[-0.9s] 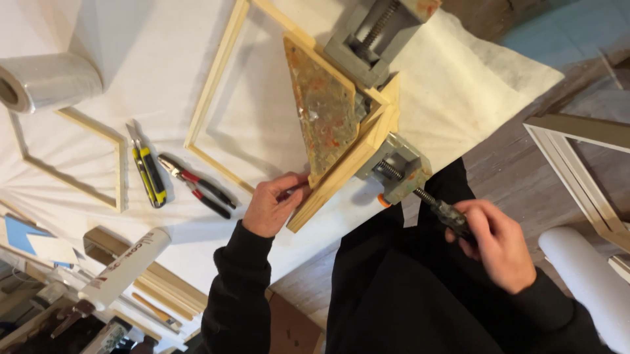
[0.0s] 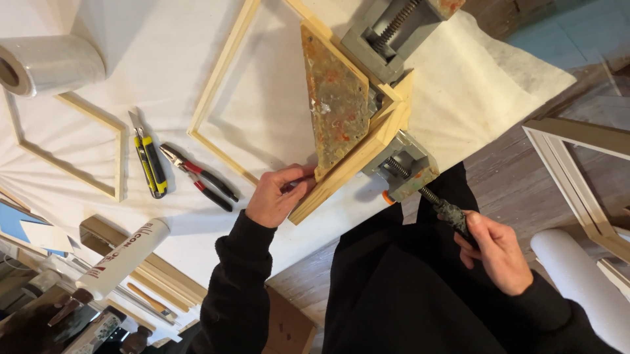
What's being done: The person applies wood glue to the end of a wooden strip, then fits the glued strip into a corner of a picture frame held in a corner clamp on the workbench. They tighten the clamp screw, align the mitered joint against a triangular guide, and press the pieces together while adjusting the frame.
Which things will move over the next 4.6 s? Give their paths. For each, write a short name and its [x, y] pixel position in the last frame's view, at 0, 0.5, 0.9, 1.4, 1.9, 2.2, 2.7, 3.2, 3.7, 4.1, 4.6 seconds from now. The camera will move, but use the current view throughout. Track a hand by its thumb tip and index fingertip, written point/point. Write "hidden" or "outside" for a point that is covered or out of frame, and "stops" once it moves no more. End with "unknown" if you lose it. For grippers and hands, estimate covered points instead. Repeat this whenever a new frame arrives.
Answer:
gray metal clamp with screw handle: [408, 175] [404, 179] [433, 178] [430, 141] [411, 171] stops
gray metal clamp with screw handle: [404, 20] [404, 20] [467, 31] outside outside stops
small strip of metal V-nails: hidden hidden [280, 242] [280, 242] [294, 229] [318, 282] outside hidden hidden hidden [310, 251]
left hand: [307, 184]/[317, 169] [306, 181]/[308, 165] [470, 233]/[455, 217] [467, 170]/[473, 182] [301, 229]/[286, 224] [331, 269]/[319, 262] [376, 344]/[381, 328] [377, 353]/[380, 336] outside/[378, 345] outside/[387, 342] [322, 242]/[315, 235]
right hand: [474, 217]/[445, 221] [494, 197]/[485, 181] outside outside outside [452, 283]/[417, 267] outside/[357, 352] [390, 352]/[369, 348] outside/[369, 352] [401, 347]/[382, 344] [396, 285]/[392, 282]

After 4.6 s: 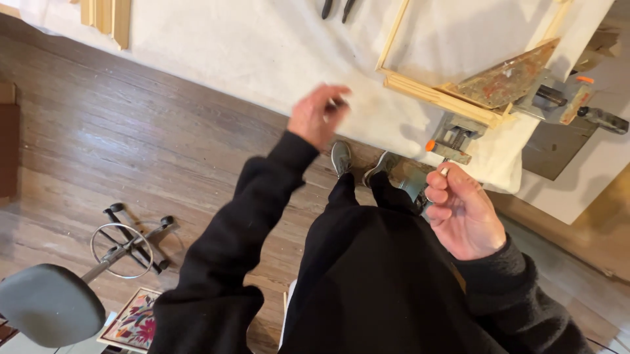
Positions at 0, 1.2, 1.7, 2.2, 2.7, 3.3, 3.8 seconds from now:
small strip of metal V-nails: [333, 102] [319, 71] stops
single tiny metal V-nail: [444, 172] [447, 178] [429, 193] [441, 191] [489, 207] hidden hidden
left hand: [350, 109]/[352, 99] [441, 199]/[451, 181] [417, 186]/[413, 182] [393, 177]/[387, 170] [492, 212]/[494, 200] [536, 139]/[542, 135] [531, 126]/[535, 120]
right hand: [458, 175]/[448, 173] [455, 186]/[446, 194] [445, 193]/[437, 199] [452, 190]/[446, 201] [492, 210]/[491, 200] outside unknown

